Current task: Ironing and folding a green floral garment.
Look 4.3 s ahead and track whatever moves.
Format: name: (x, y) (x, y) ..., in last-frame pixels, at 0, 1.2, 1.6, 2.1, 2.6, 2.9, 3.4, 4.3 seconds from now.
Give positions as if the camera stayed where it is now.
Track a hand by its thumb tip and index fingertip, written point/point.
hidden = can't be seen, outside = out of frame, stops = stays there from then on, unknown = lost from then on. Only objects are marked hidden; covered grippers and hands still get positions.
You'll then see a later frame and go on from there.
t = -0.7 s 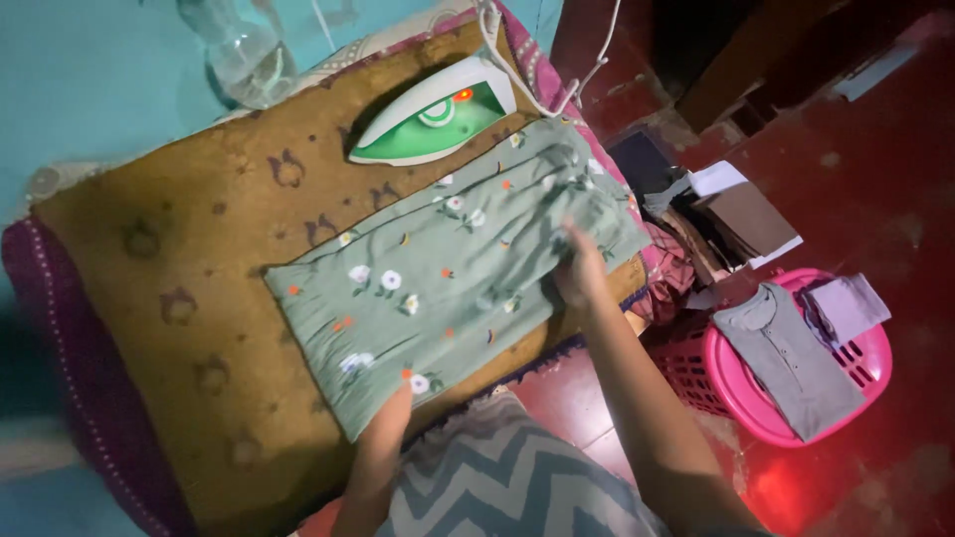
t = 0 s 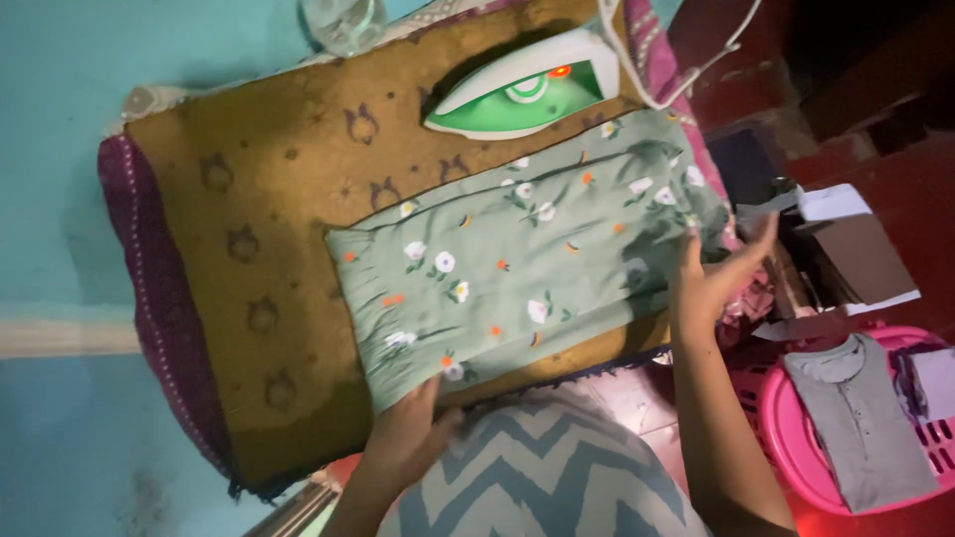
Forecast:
green floral garment: (522, 254) (490, 284) (443, 297) (422, 303) (430, 289) stops
green and white iron: (528, 90) (528, 90) (528, 90) (528, 90) (528, 90) (541, 103) (519, 257) (604, 223)
left hand: (445, 393)/(430, 358) (295, 264)/(296, 257) (236, 301)/(217, 279) (375, 331)/(342, 292) (313, 322)/(267, 300) (291, 346)/(246, 329) (350, 286)/(331, 255) (292, 272)/(254, 249)
right hand: (691, 237)/(754, 216) (365, 449)/(371, 472) (349, 460)/(349, 419) (531, 228)/(571, 170) (562, 176)/(581, 113) (549, 85)/(560, 13) (484, 241)/(494, 201) (581, 188)/(603, 164)

